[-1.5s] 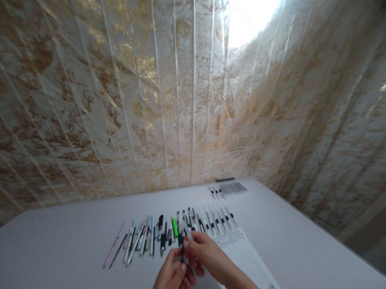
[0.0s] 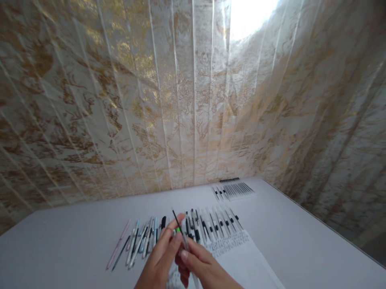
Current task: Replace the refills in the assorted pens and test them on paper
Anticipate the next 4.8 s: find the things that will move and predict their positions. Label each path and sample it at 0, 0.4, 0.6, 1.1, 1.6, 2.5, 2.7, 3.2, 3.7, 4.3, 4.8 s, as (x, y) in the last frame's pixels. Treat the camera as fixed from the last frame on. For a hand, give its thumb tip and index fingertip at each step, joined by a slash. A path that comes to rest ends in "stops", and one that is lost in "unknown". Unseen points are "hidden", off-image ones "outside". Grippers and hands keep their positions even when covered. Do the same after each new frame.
clear pen with black end: (191, 261) (198, 257) (199, 251) (201, 249) (197, 239) (190, 241) (189, 242) (193, 238) (196, 237) (200, 262) (198, 264)
right hand: (180, 252)/(171, 256) (199, 227)/(182, 238) (199, 226)/(184, 232) (195, 226)/(183, 237) (192, 230)/(190, 244) (185, 239)/(184, 254) (186, 240)/(182, 254) (189, 235)/(190, 256) (190, 239)/(194, 257) (190, 235)/(187, 261) (191, 236)/(184, 262)

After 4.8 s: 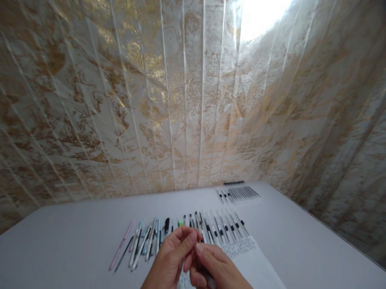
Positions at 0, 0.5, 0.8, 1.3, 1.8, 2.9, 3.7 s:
clear pen with black end: (206, 271) (202, 259) (203, 259) (205, 258) (223, 259) (234, 273) (231, 270)
left hand: (198, 233)/(199, 237) (197, 233)/(199, 236) (195, 232)/(202, 231) (195, 231)/(201, 235) (191, 240)/(197, 241) outside outside
right hand: (198, 241)/(189, 268) (198, 239)/(195, 272) (199, 237)/(193, 264) (199, 234)/(199, 268) (215, 222)/(205, 246) (212, 271)/(214, 281) (212, 273)/(214, 284)

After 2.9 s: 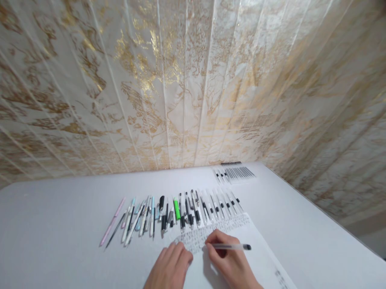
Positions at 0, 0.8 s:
left hand: (186, 262)/(188, 267) (175, 268)/(185, 260)

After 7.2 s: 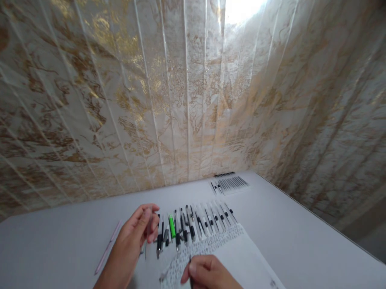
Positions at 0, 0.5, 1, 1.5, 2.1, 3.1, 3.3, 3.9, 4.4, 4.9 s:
clear pen with black end: (147, 225) (189, 256) (183, 241) (193, 263) (187, 251) (192, 260) (194, 264) stops
thin black pen refill: (203, 252) (206, 244) hidden hidden hidden hidden hidden hidden hidden hidden
small black pen end cap: hidden hidden (215, 256) (206, 263) (196, 250) (200, 256) (200, 258) (201, 263) stops
left hand: (159, 213)/(163, 216) (194, 258)/(200, 264) (188, 236)/(192, 247) (195, 267)/(201, 262) (197, 250)/(194, 256) (197, 262)/(194, 277) (199, 265)/(198, 282) (194, 265)/(195, 283) (193, 264)/(195, 279) (192, 264)/(195, 277)

